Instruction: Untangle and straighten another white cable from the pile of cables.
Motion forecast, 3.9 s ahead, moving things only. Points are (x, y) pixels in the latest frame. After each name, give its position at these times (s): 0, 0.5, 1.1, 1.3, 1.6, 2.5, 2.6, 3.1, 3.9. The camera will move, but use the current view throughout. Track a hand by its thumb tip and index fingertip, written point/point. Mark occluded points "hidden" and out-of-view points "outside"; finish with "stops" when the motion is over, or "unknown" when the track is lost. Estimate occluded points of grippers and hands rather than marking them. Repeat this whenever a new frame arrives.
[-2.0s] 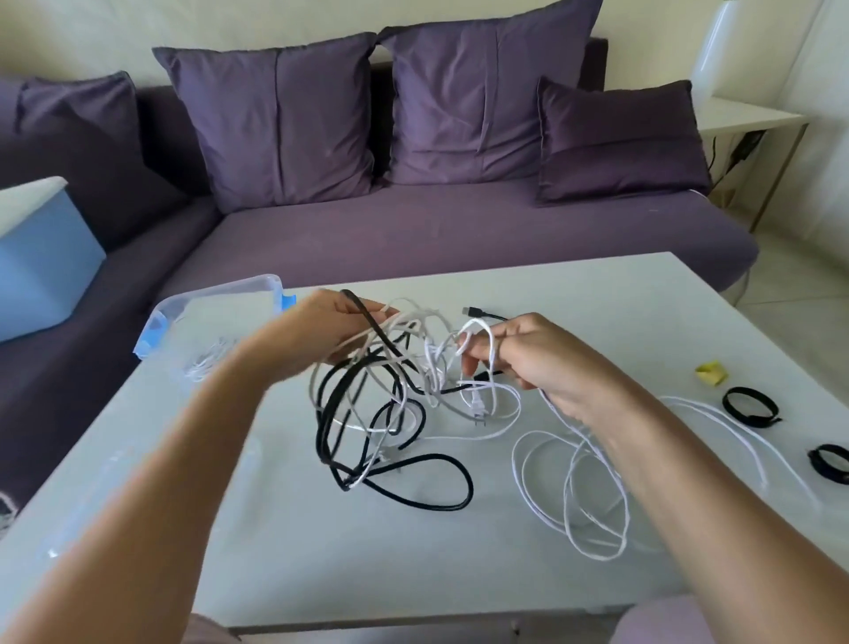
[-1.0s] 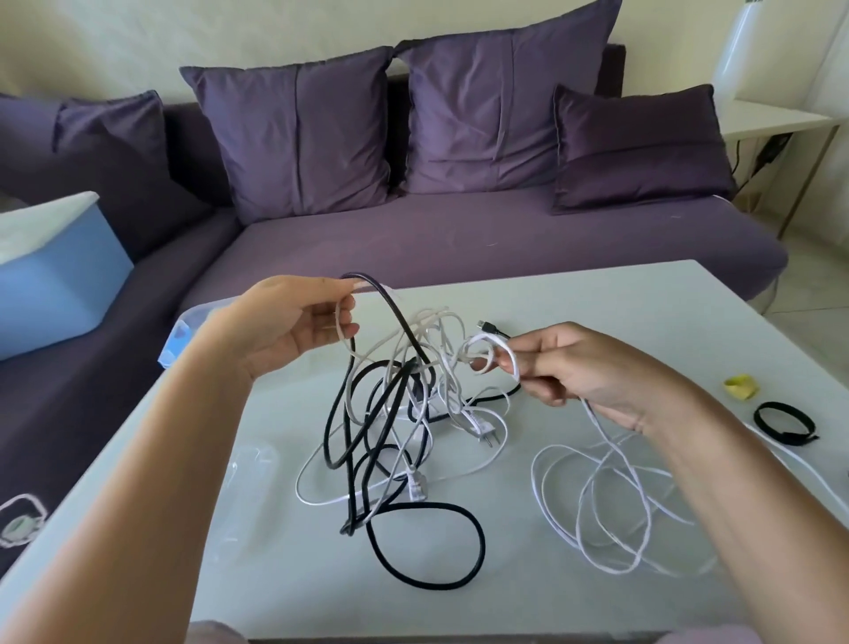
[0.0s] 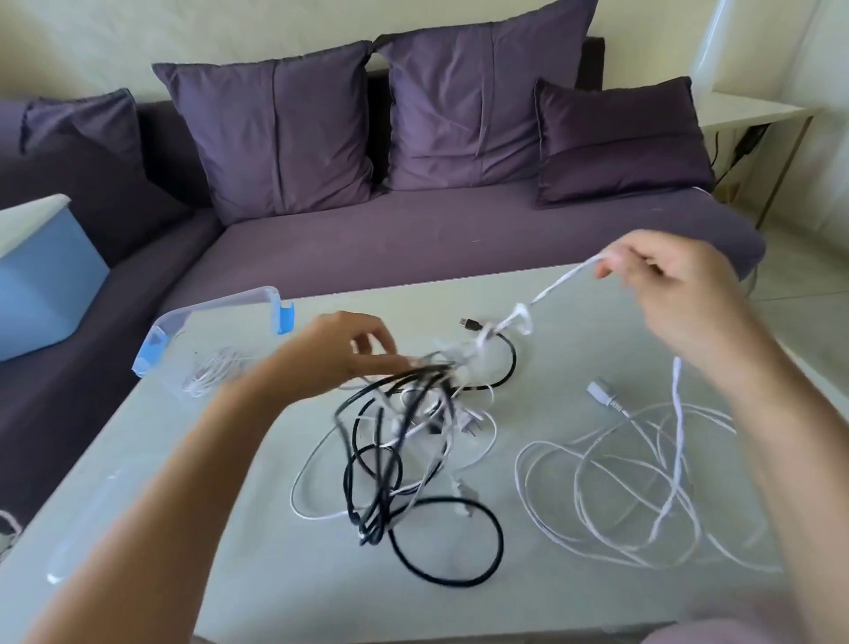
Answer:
tangle of black and white cables: (409, 432) (443, 443) (438, 391) (432, 346) (443, 396) (423, 417) (432, 431) (458, 404) (456, 451)
long white power cable: (637, 458) (641, 475) (621, 483) (599, 472) (600, 488) (582, 501) (586, 499) (599, 485) (584, 478)
left hand: (409, 363)/(387, 361) (349, 367)/(368, 367) (456, 311)/(411, 304) (408, 301)/(371, 292) (404, 456)/(400, 389) (393, 341)/(418, 356) (379, 335)/(423, 349) (344, 287)/(343, 308) (476, 369)/(482, 367)
right hand: (618, 248)/(602, 271) (608, 387)/(585, 392) (540, 279)/(536, 299) (529, 281)/(517, 286) (518, 372)/(508, 385) (497, 370)/(510, 366) (525, 336)/(538, 334) (544, 305)/(528, 312) (507, 320)/(474, 304)

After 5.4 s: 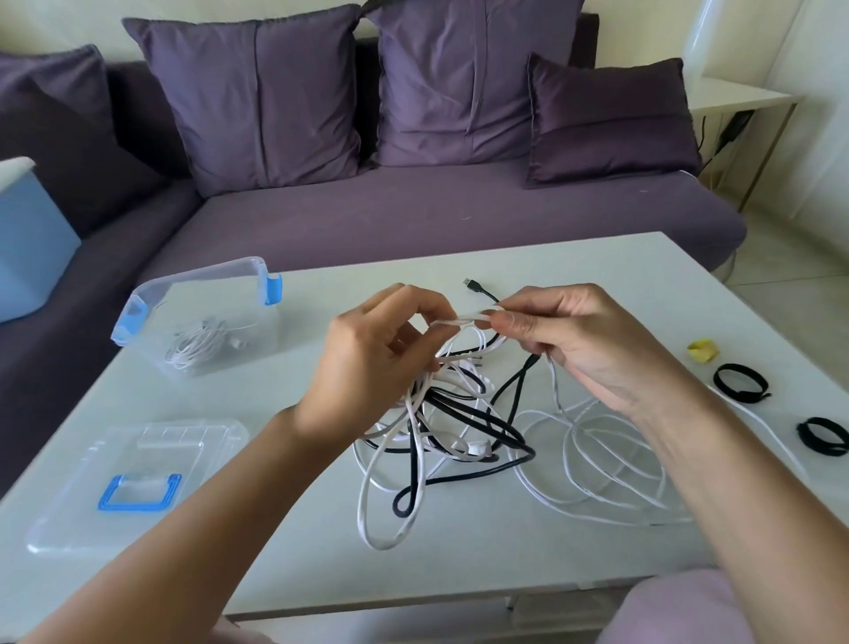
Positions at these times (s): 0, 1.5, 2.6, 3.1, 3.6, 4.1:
tangle of black and white cables: (444, 422) (461, 444) (458, 424) (469, 437) (429, 329) (381, 391)
left hand: (453, 323)/(449, 318) (468, 357)/(485, 360) (455, 336)/(440, 341) (498, 374)/(500, 374) (390, 262)/(386, 274) (467, 457)/(443, 412)
right hand: (493, 325)/(476, 322) (477, 309)/(465, 333) (485, 330)/(461, 323) (482, 336)/(503, 347) (515, 259)/(541, 276) (511, 348)/(537, 373)

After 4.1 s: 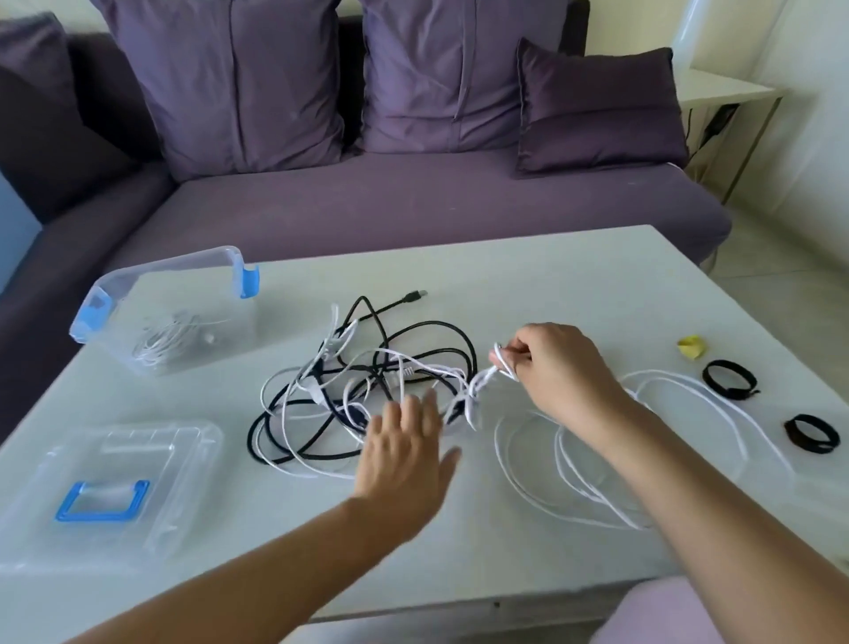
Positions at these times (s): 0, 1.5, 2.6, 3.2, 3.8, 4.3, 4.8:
tangle of black and white cables: (365, 392) (360, 392) (335, 362) (342, 359) (342, 362) (345, 368) (358, 365)
long white power cable: (584, 451) (570, 467) (569, 464) (568, 458) (562, 451) (565, 455) (613, 453)
left hand: (455, 459)/(430, 412) (512, 445)/(508, 466) (419, 346)/(417, 353) (464, 397)/(448, 407) (456, 371)/(468, 376) (459, 395)/(460, 386) (454, 405)/(456, 404)
right hand: (501, 346)/(529, 373) (477, 365)/(480, 374) (477, 368)/(471, 354) (471, 372)/(466, 370) (473, 365)/(459, 369) (470, 405)/(474, 408) (475, 431)/(493, 440)

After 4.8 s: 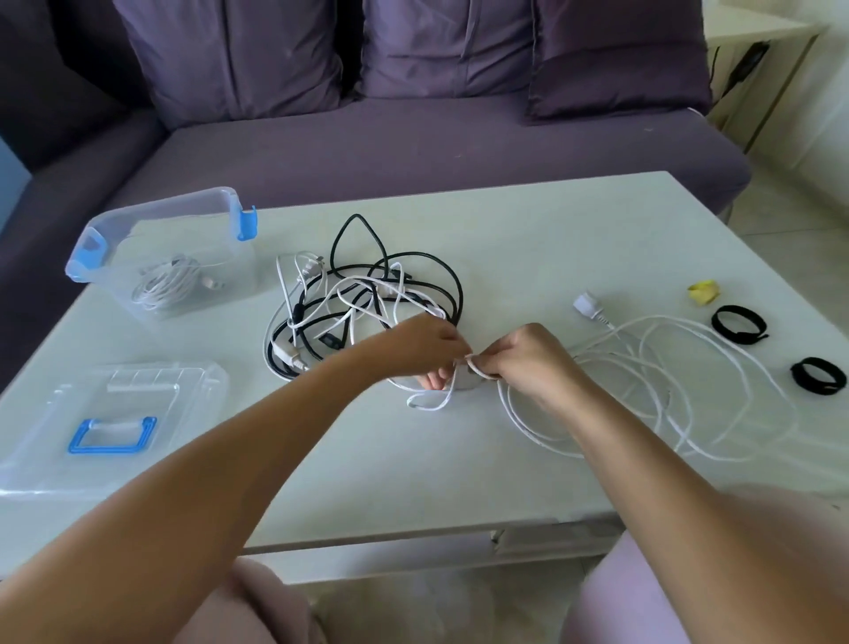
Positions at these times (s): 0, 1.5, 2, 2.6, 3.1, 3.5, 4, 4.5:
tangle of black and white cables: (361, 305) (402, 300) (385, 311) (382, 323) (355, 308) (394, 302) (406, 325) (398, 325)
long white power cable: (617, 392) (582, 393) (658, 386) (622, 385) (595, 394) (596, 385) (581, 403) (570, 393)
left hand: (458, 346)/(460, 346) (397, 390)/(382, 374) (510, 363)/(499, 312) (316, 303)/(326, 295) (503, 345)/(506, 327) (356, 299)/(392, 258) (425, 341)/(413, 326) (376, 264)/(365, 279)
right hand: (479, 372)/(496, 381) (550, 304)/(554, 322) (556, 377)/(568, 390) (534, 314)/(519, 328) (524, 323)/(530, 327) (559, 311)/(567, 316) (488, 319)/(499, 324) (537, 314)/(516, 311)

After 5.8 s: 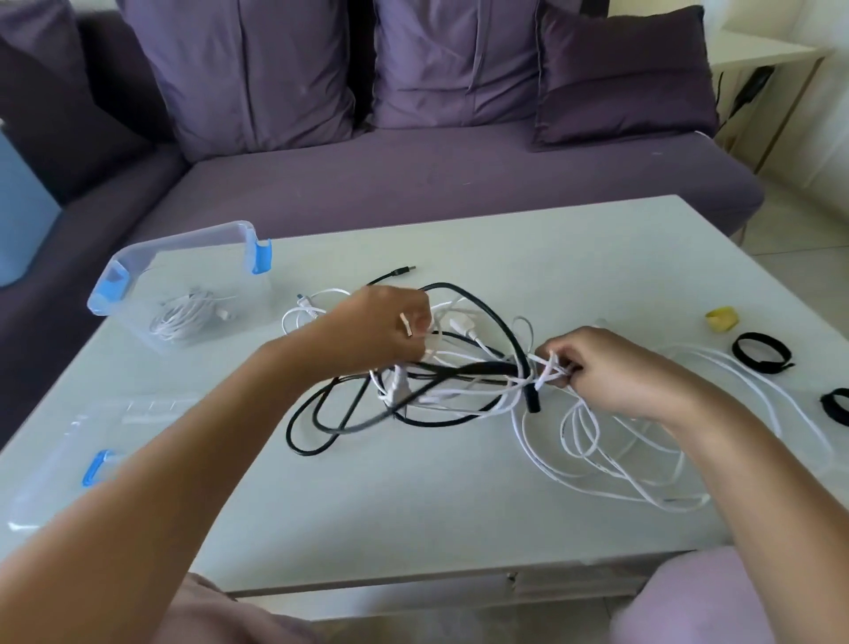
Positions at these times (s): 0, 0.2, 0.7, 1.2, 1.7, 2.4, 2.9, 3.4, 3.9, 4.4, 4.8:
tangle of black and white cables: (424, 372) (414, 364) (433, 381) (409, 360) (416, 365) (419, 357) (443, 346) (444, 376) (440, 370) (429, 400) (423, 383)
long white power cable: (590, 432) (593, 437) (610, 443) (611, 446) (603, 442) (602, 427) (590, 423) (605, 433) (598, 426) (609, 443) (607, 436)
left hand: (415, 337)/(419, 334) (407, 334)/(389, 346) (409, 343)/(413, 329) (507, 388)/(487, 417) (498, 372)/(492, 363) (488, 354)/(498, 366) (456, 327)/(474, 297) (408, 264)/(470, 277) (413, 268)/(464, 278) (448, 296)/(495, 321) (432, 346)/(463, 293)
right hand: (573, 372)/(561, 391) (566, 384)/(557, 396) (588, 392)/(565, 409) (553, 386)/(544, 411) (504, 362)/(508, 381) (532, 334)/(527, 348) (523, 340)/(542, 348) (503, 317)/(510, 350) (520, 301)/(514, 332) (490, 382)/(473, 379) (490, 334)/(467, 313)

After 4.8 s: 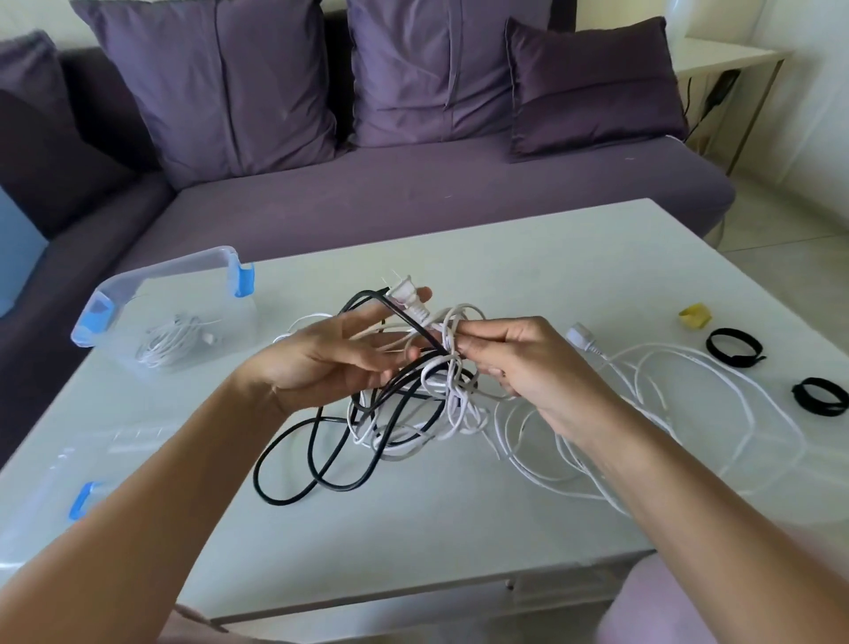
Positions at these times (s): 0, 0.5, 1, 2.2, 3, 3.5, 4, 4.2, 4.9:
tangle of black and white cables: (398, 396) (392, 400) (400, 395) (412, 408) (401, 373) (397, 391) (385, 363) (376, 362) (407, 365)
long white power cable: (577, 438) (601, 422) (609, 422) (589, 433) (587, 434) (587, 431) (576, 430) (570, 433) (578, 419)
left hand: (403, 360)/(434, 306) (441, 366)/(411, 350) (369, 295)/(380, 324) (448, 393)/(432, 390) (474, 346)/(469, 334) (405, 351)/(398, 375) (368, 332)/(373, 334) (360, 302)/(368, 310) (367, 295)/(327, 290)
right hand: (461, 345)/(439, 326) (451, 351)/(432, 352) (452, 360)/(424, 358) (458, 385)/(465, 389) (480, 337)/(454, 334) (534, 271)/(505, 255) (467, 287)/(492, 312) (439, 304)/(440, 343) (520, 320)/(502, 325)

